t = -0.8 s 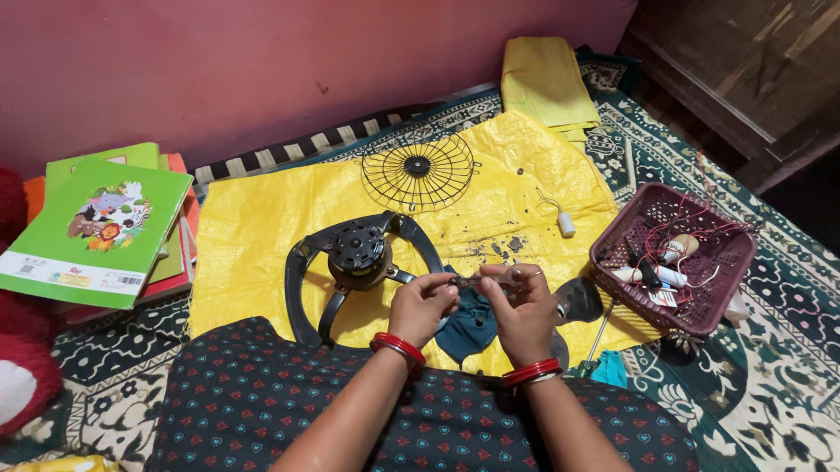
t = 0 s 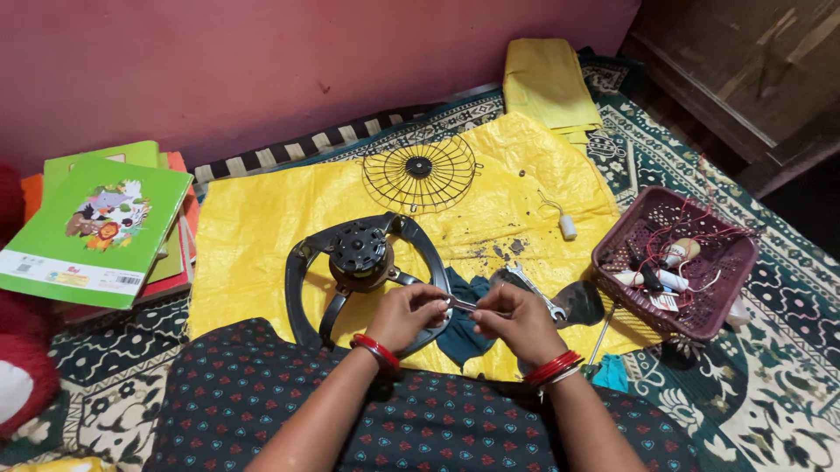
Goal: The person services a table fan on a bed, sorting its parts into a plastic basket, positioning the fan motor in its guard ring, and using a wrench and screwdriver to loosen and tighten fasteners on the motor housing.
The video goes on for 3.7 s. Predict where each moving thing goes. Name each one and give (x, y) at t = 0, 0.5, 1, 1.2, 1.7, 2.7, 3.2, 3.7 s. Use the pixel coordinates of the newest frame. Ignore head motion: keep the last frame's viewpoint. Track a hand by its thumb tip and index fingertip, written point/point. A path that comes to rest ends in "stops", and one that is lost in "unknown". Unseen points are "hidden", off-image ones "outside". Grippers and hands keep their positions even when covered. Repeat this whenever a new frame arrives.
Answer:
left hand: (442, 304)/(446, 298) (440, 302)/(443, 296) (451, 290)/(451, 286) (442, 277)/(446, 281) (450, 302)/(451, 295) (471, 289)/(463, 304) (460, 270)/(463, 299) (459, 261)/(458, 282)
right hand: (475, 313)/(479, 310) (461, 314)/(460, 306) (465, 307)/(466, 299) (469, 304)/(470, 298) (475, 284)/(462, 318) (479, 285)/(469, 314) (468, 289)/(471, 296) (474, 285)/(470, 280)

